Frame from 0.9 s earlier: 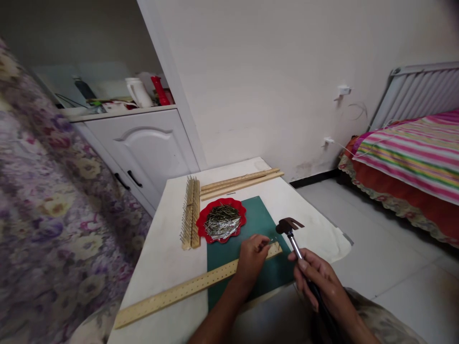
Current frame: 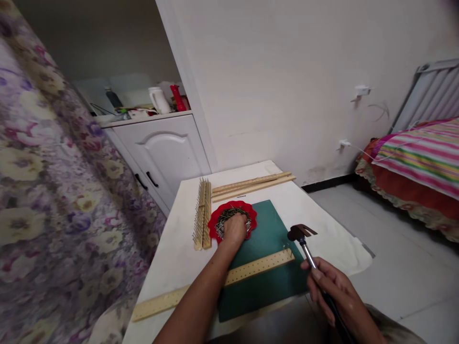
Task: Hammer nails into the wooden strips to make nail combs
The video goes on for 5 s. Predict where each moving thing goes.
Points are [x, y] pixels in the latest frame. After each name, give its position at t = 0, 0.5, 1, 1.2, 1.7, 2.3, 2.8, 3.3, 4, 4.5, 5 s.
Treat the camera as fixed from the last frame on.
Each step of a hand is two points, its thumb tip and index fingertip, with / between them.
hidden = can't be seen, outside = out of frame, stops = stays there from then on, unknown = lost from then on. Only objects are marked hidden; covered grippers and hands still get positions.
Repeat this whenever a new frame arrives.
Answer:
claw hammer with black grip: [311, 261] [310, 262] [312, 261] [311, 261] [312, 262] [321, 262] [327, 265] [326, 266] [322, 272] [314, 277] [312, 278]
small steel nail: hidden hidden [248, 221] [244, 220] [239, 222] [310, 282] [283, 255] [288, 250] [289, 251] [288, 254] [288, 255]
left hand: [244, 224]/[246, 226] [245, 225]/[246, 226] [248, 224]/[253, 223] [246, 222]/[249, 216] [240, 216]/[239, 216] [305, 280]/[302, 281] [283, 260]/[283, 263] [286, 253]/[288, 257] stops
right hand: [314, 268]/[305, 269] [313, 268]/[304, 267] [313, 266]/[304, 265] [313, 267]/[305, 266] [311, 268]/[305, 266] [316, 271]/[313, 267] [319, 269]/[316, 267] [319, 269]/[316, 267] [322, 271]/[312, 271] [313, 279]/[303, 280] [313, 280]/[303, 282]

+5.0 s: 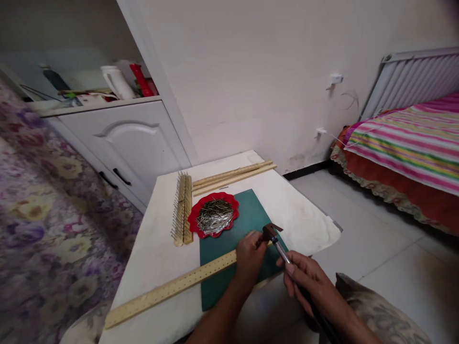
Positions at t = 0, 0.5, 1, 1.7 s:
left hand: [265, 240]/[268, 245] [266, 241]/[268, 243] [226, 230]/[229, 229] [224, 221]/[226, 223]

